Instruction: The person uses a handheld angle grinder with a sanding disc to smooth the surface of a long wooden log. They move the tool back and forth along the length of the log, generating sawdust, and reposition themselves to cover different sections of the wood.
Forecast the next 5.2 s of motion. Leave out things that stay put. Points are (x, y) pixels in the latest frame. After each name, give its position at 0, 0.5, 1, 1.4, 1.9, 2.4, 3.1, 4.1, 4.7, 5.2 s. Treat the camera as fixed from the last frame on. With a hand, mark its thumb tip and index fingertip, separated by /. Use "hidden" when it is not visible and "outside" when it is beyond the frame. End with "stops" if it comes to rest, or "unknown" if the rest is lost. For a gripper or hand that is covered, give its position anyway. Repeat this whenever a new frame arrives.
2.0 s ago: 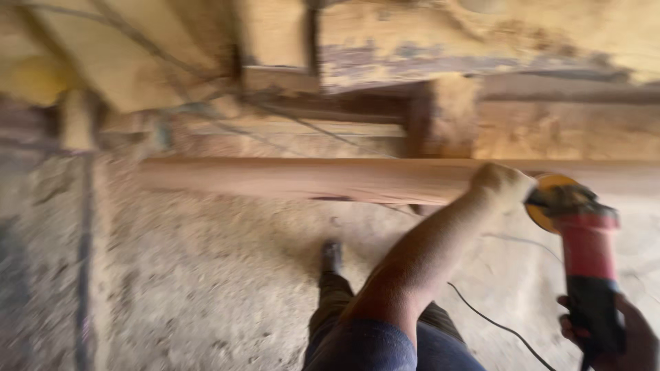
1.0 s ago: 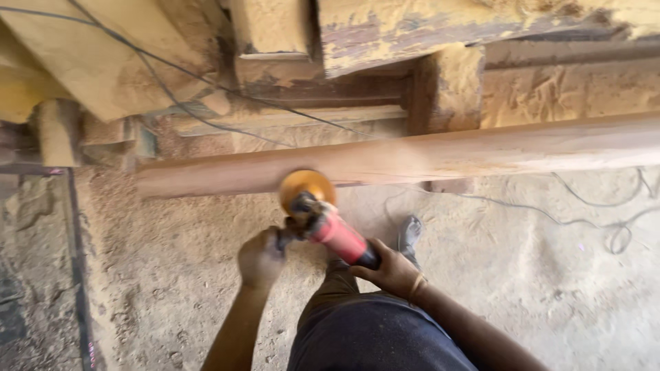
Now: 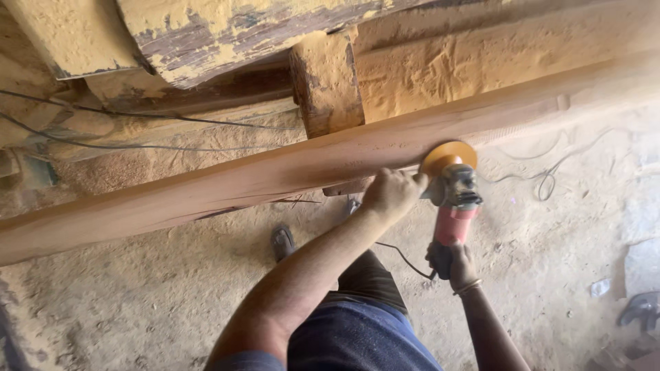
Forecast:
red and black angle grinder with orange sanding disc: (455, 209) (265, 231) (345, 215) (503, 204) (367, 192) (278, 183) (520, 184) (501, 201) (258, 199) (538, 159)
left hand: (408, 180)/(403, 181) (227, 249)/(221, 250) (296, 224)/(288, 219) (456, 165)/(451, 165) (305, 195)/(309, 175) (223, 209)/(216, 198) (457, 159)/(453, 154) (441, 178)/(440, 175) (212, 230)/(203, 236) (462, 139)/(460, 141)
right hand: (454, 239)/(434, 246) (287, 269)/(310, 246) (368, 251)/(372, 247) (513, 234)/(483, 251) (389, 226)/(388, 226) (315, 214)/(317, 195) (537, 221)/(510, 225) (495, 242)/(487, 244) (322, 230)/(320, 199) (578, 203)/(552, 202)

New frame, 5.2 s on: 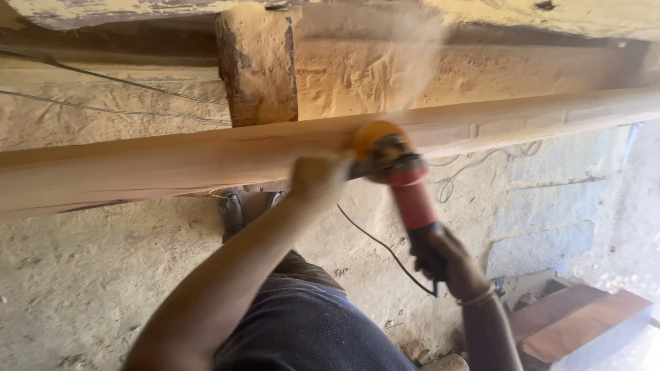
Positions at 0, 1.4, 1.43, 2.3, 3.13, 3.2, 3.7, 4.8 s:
red and black angle grinder with orange sanding disc: (406, 188) (249, 141) (284, 143) (24, 180) (309, 225) (338, 224) (181, 225) (425, 188)
left hand: (343, 163)/(341, 165) (157, 144)/(164, 127) (194, 139)/(198, 122) outside (243, 231)/(242, 223) (273, 217)/(272, 213) (113, 257)/(106, 251) (383, 157)/(377, 159)
right hand: (434, 231)/(418, 226) (297, 175)/(282, 201) (331, 177)/(312, 200) (94, 187)/(116, 203) (341, 263)/(335, 243) (351, 260)/(347, 249) (219, 266)/(234, 236) (427, 211)/(407, 223)

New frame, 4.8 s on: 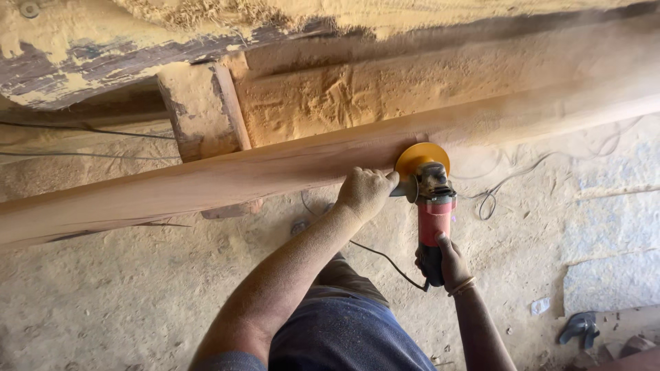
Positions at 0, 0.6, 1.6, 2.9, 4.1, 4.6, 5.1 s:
red and black angle grinder with orange sanding disc: (434, 209) (340, 187) (509, 177) (397, 147) (575, 119) (364, 135) (462, 120)
left hand: (383, 178)/(378, 180) (283, 186)/(285, 181) (454, 164)/(456, 154) (340, 162)/(331, 159) (498, 112)/(496, 113) (299, 156)/(286, 151) (385, 124)/(382, 122)
right hand: (439, 232)/(422, 243) (352, 215)/(362, 212) (531, 203)/(514, 206) (448, 166)/(430, 162) (620, 142)/(591, 157) (412, 141)/(388, 149) (521, 137)/(493, 159)

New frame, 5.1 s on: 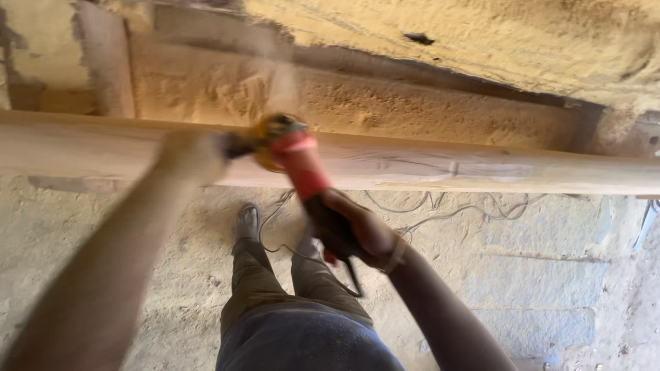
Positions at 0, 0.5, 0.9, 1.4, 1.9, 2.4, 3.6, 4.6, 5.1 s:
red and black angle grinder with orange sanding disc: (300, 165) (484, 207) (239, 186) (261, 188) (421, 197) (267, 194) (363, 235) (172, 236) (284, 233)
left hand: (231, 153)/(233, 150) (417, 162)/(412, 162) (176, 193)/(185, 179) (201, 187)/(206, 179) (374, 160)/(367, 168) (204, 190)/(206, 181) (326, 189)/(320, 193) (122, 239)/(115, 238) (233, 227)/(232, 219)
right hand: (333, 195)/(316, 211) (507, 232)/(474, 238) (270, 213)/(265, 206) (288, 215)/(283, 197) (443, 228)/(419, 234) (297, 222)/(286, 225) (366, 265)/(350, 267) (186, 276)/(215, 252) (292, 262)/(306, 249)

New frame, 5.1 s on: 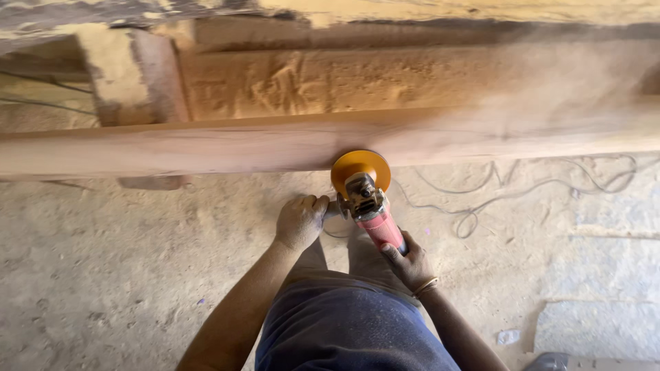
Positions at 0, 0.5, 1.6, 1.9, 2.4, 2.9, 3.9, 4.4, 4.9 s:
red and black angle grinder with orange sanding disc: (373, 215) (499, 210) (383, 188) (319, 191) (504, 196) (514, 182) (585, 188) (470, 149) (381, 113)
left hand: (324, 210)/(323, 202) (455, 180)/(447, 179) (334, 189)/(331, 191) (279, 200)/(275, 205) (459, 174)/(456, 172) (452, 167)/(455, 161) (516, 155)/(513, 155) (399, 146)/(400, 133) (305, 125)/(296, 121)
right hand: (384, 244)/(394, 231) (503, 239)/(487, 243) (401, 221)/(408, 215) (355, 232)/(369, 207) (520, 227)/(502, 231) (532, 213)/(512, 223) (607, 226)/(574, 236) (503, 177)/(482, 185) (439, 134)/(417, 162)

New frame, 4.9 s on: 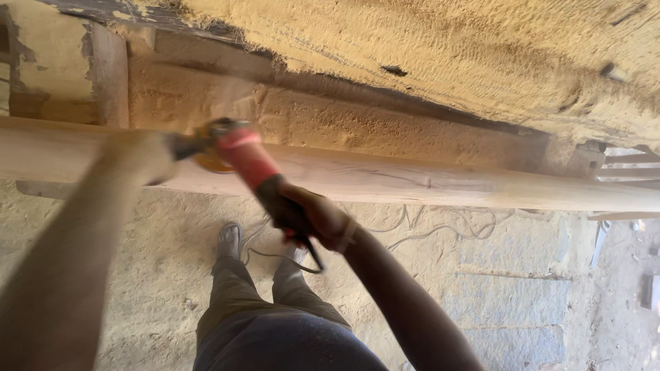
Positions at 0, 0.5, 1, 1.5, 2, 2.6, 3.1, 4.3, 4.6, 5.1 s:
red and black angle grinder with orange sanding disc: (247, 162) (448, 216) (109, 195) (182, 222) (330, 240) (20, 234) (206, 256) (308, 229) (148, 209) (311, 214)
left hand: (172, 167)/(164, 162) (397, 176)/(402, 168) (32, 215)/(27, 206) (128, 233)/(115, 222) (286, 196)/(277, 208) outside (153, 256)/(146, 256) (261, 218)/(258, 221) (99, 230)/(92, 229) (261, 211)/(258, 205)
right hand: (288, 186)/(276, 210) (472, 247)/(439, 258) (149, 221)/(146, 232) (215, 266)/(221, 243) (339, 281)/(322, 279) (66, 280)/(103, 243) (217, 306)/(239, 280) (303, 281)/(318, 268) (181, 260)/(210, 233) (331, 252)/(335, 256)

